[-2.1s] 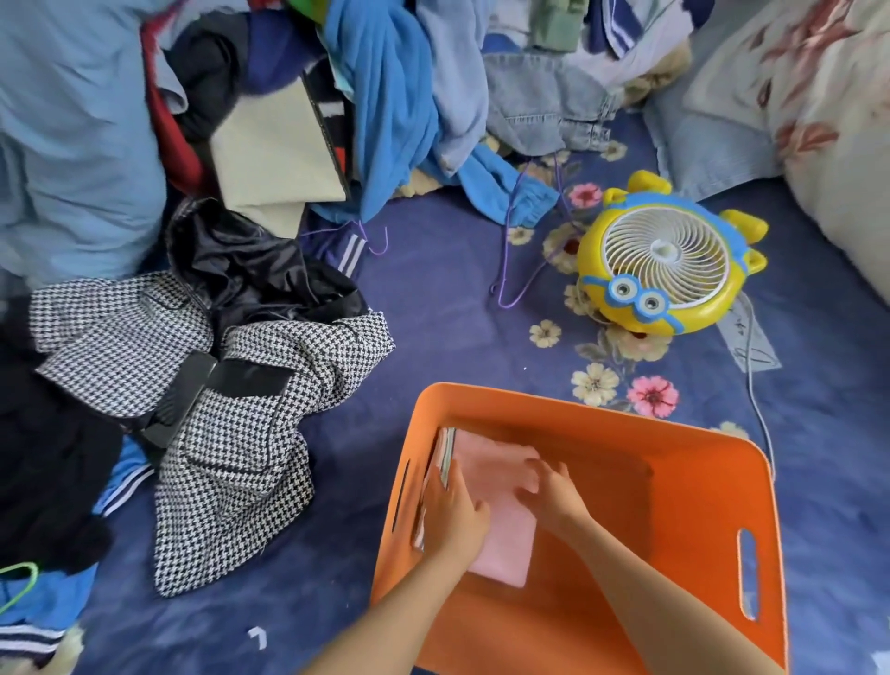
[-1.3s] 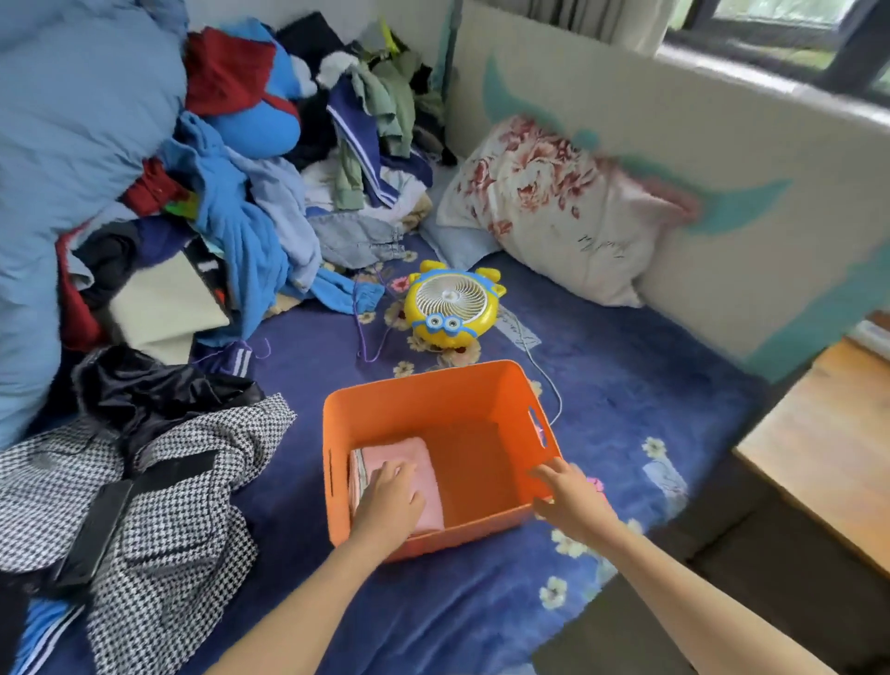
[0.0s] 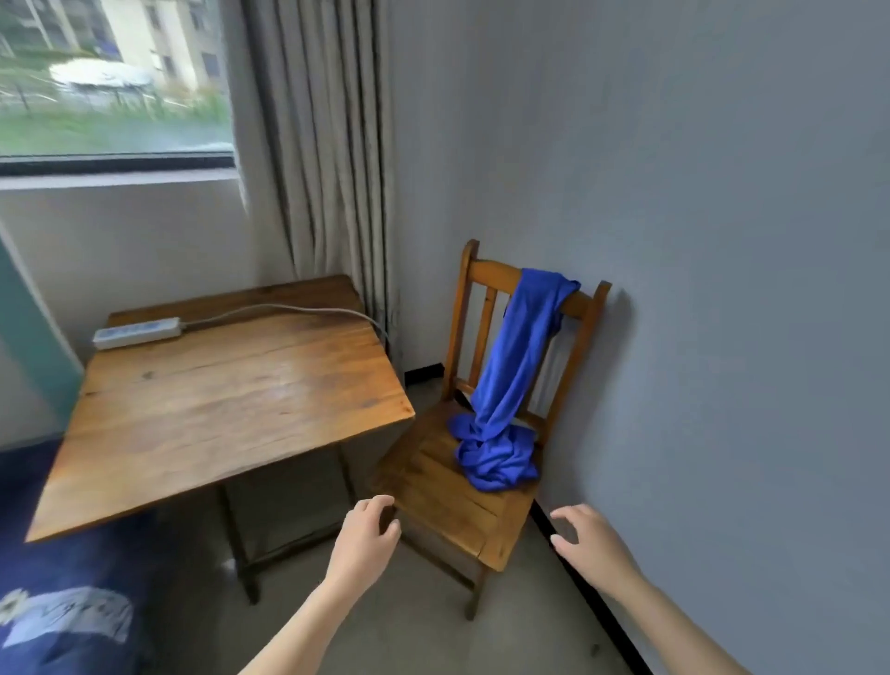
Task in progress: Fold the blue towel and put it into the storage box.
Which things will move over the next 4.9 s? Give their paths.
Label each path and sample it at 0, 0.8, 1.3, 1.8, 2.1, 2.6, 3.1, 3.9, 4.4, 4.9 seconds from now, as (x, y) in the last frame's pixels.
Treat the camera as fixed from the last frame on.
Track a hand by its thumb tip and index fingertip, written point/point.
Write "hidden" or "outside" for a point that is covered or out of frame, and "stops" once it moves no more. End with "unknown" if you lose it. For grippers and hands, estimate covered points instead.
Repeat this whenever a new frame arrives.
blue towel with white tag: (495, 457) (495, 457) (495, 457) (495, 457) (493, 467) (496, 460) (489, 458) (510, 357) (541, 333) (483, 367)
left hand: (394, 516)/(394, 493) (454, 436)/(450, 430) (466, 464)/(461, 462) (471, 467)/(473, 447) (470, 481)/(467, 466) (489, 478)/(487, 484) (481, 410)/(480, 417) (483, 353)/(483, 347) (442, 406)/(441, 407) (401, 373)/(405, 371)
right hand: (551, 534)/(548, 513) (565, 448)/(562, 442) (533, 452)/(531, 441) (509, 482)/(501, 461) (502, 477)/(495, 456) (505, 491)/(501, 455) (527, 446)/(525, 444) (533, 278)/(551, 276) (578, 248)/(590, 255) (550, 290)/(563, 297)

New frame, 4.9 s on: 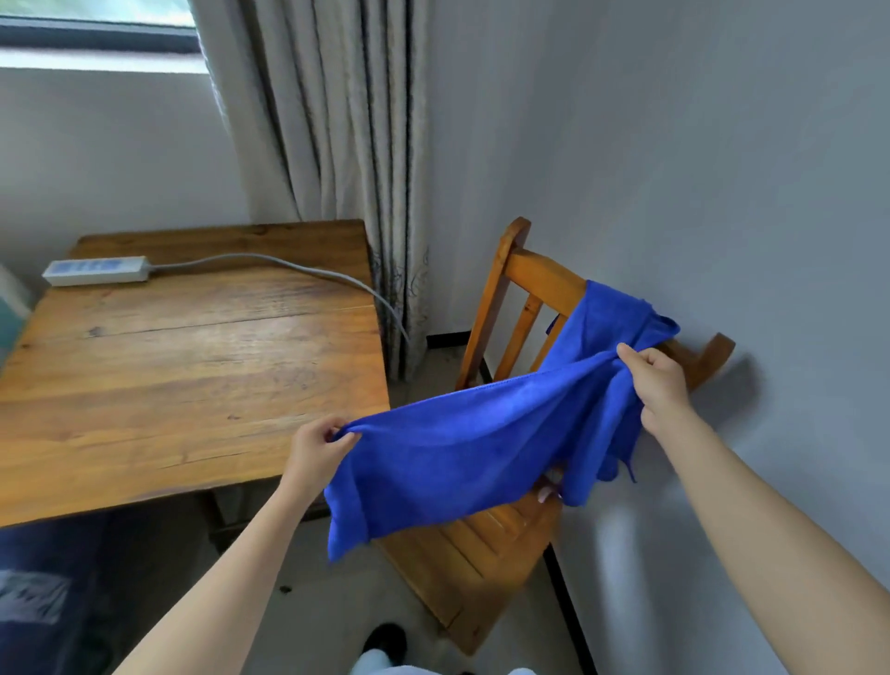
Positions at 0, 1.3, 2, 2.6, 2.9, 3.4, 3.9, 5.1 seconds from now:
blue towel with white tag: (480, 448) (436, 469) (470, 524) (413, 565) (381, 569) (381, 590) (374, 616) (441, 611)
left hand: (355, 436)/(360, 438) (367, 569)/(374, 550) (434, 612)/(432, 598) (322, 651)/(325, 646) (332, 653)/(337, 654) outside/(325, 673) (237, 652)/(244, 647) (496, 548)/(512, 520)
right hand: (616, 345)/(635, 369) (513, 470)/(522, 478) (474, 597)/(465, 595) (410, 672)/(412, 626) outside/(340, 661) (392, 641)/(385, 662) (476, 641)/(474, 661) (518, 496)/(508, 516)

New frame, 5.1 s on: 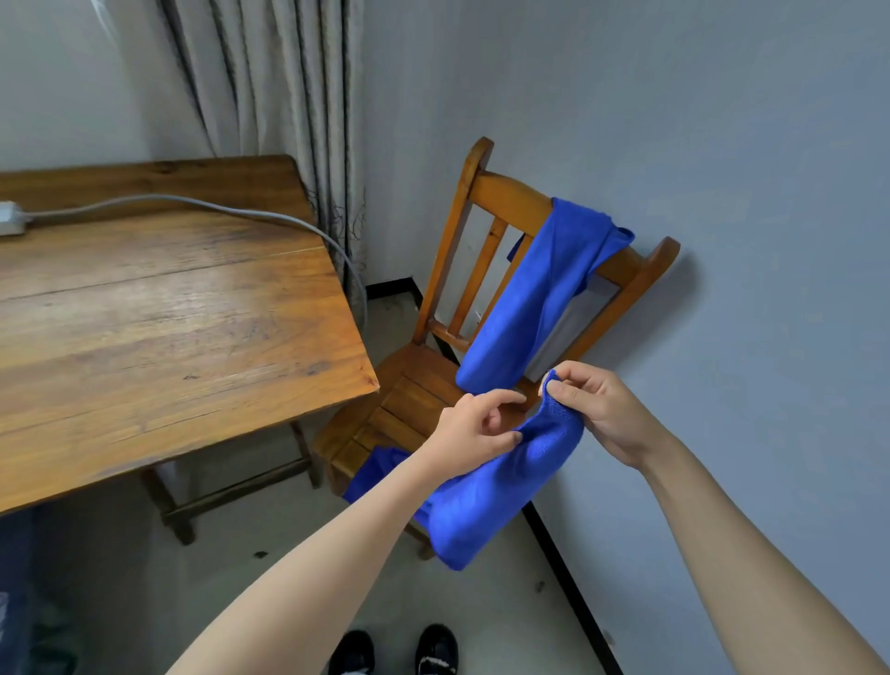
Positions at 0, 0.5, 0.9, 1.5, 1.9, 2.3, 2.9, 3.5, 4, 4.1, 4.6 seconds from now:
blue towel with white tag: (494, 487) (505, 432) (502, 364) (561, 281) (562, 344) (474, 478) (445, 495) (454, 457) (436, 468) (434, 470) (437, 461)
left hand: (524, 433)/(528, 412) (431, 466)/(435, 470) (392, 296)/(413, 299) (410, 126)/(448, 123) (383, 245)/(417, 242) (348, 418)/(361, 432) (344, 454)/(351, 468) (373, 409)/(372, 416) (373, 400)/(364, 404) (371, 403)/(361, 406) (385, 404)/(392, 409)
right hand: (543, 383)/(541, 397) (602, 319)/(607, 333) (700, 257)/(698, 259) (846, 170)/(838, 183) (786, 251)/(793, 267) (607, 431)/(608, 445) (553, 488)/(550, 500) (539, 449)/(536, 459) (507, 445)/(504, 450) (505, 449)/(502, 456) (500, 439)/(496, 443)

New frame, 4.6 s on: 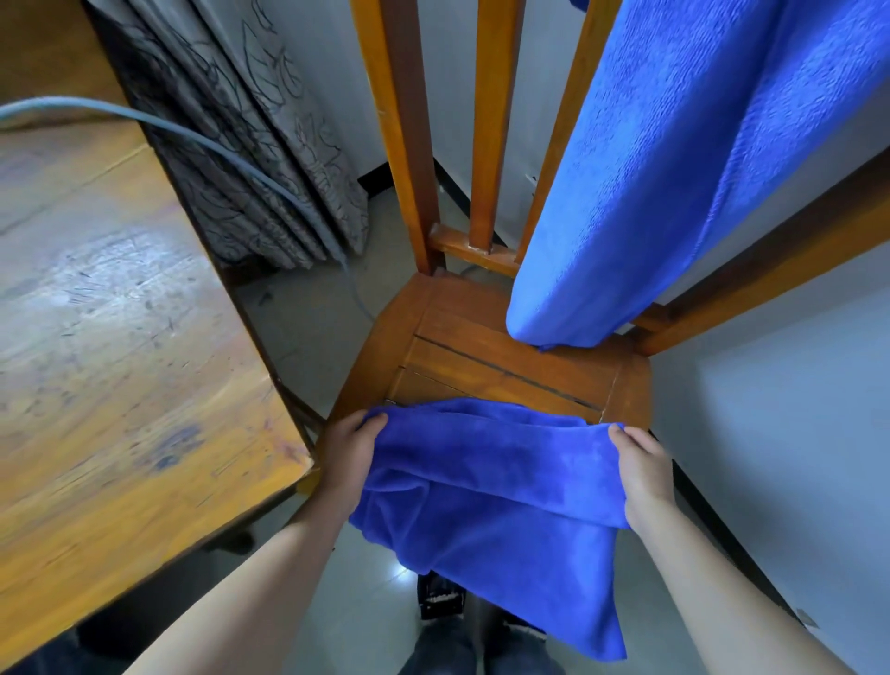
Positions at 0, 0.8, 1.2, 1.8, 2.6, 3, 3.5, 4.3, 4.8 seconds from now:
blue towel with white tag: (495, 504) (525, 524) (558, 558) outside (583, 579) (542, 546) (500, 518) (493, 475) (493, 474)
left hand: (384, 415)/(396, 424) (402, 499)/(415, 494) (371, 517)/(387, 504) unknown
right hand: (609, 429)/(604, 441) (656, 453)/(654, 462) (747, 484)/(746, 506) unknown

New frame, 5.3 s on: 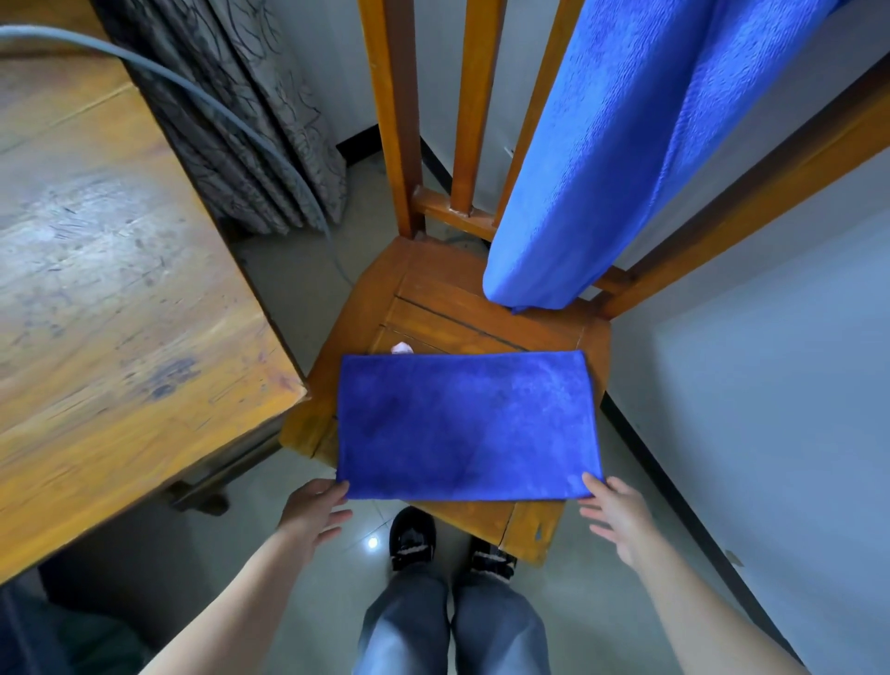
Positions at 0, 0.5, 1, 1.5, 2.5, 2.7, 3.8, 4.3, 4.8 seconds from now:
blue towel with white tag: (466, 426) (468, 450) (425, 458) (389, 465) (386, 469) (393, 468) (407, 469) (405, 465) (409, 455)
left hand: (346, 483)/(345, 485) (337, 512)/(337, 507) (344, 516)/(353, 500) (338, 521)/(351, 512) (343, 464)/(313, 427) (364, 425)/(354, 395) (439, 432)/(433, 425) (378, 430)/(326, 400) (404, 571)/(407, 481)
right hand: (580, 476)/(581, 481) (598, 513)/(604, 496) (452, 483)/(454, 450) (377, 531)/(369, 485) (441, 411)/(438, 391) (451, 417)/(446, 391) (455, 404)/(447, 399) (428, 417)/(438, 386) (461, 586)/(446, 499)

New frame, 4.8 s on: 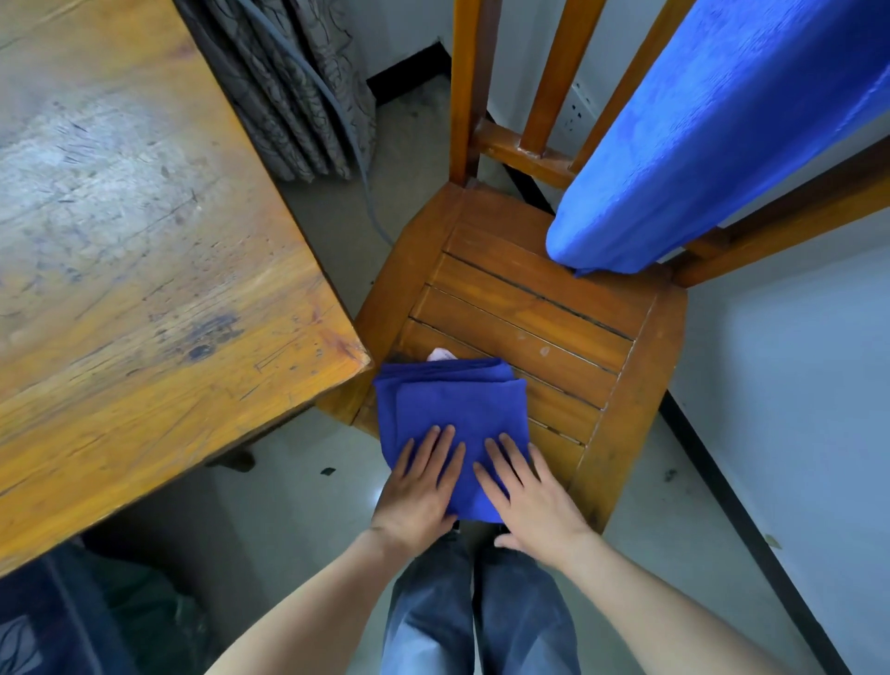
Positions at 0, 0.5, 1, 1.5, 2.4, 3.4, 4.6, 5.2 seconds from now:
blue towel with white tag: (455, 427) (459, 431) (495, 436) (522, 464) hidden hidden hidden hidden
left hand: (448, 547)/(451, 454) (454, 552)/(453, 459) (499, 543)/(479, 446) (476, 493)/(489, 452) unknown
right hand: (508, 565)/(492, 475) (513, 487)/(479, 463) (539, 484)/(508, 460) (571, 490)/(535, 494) unknown

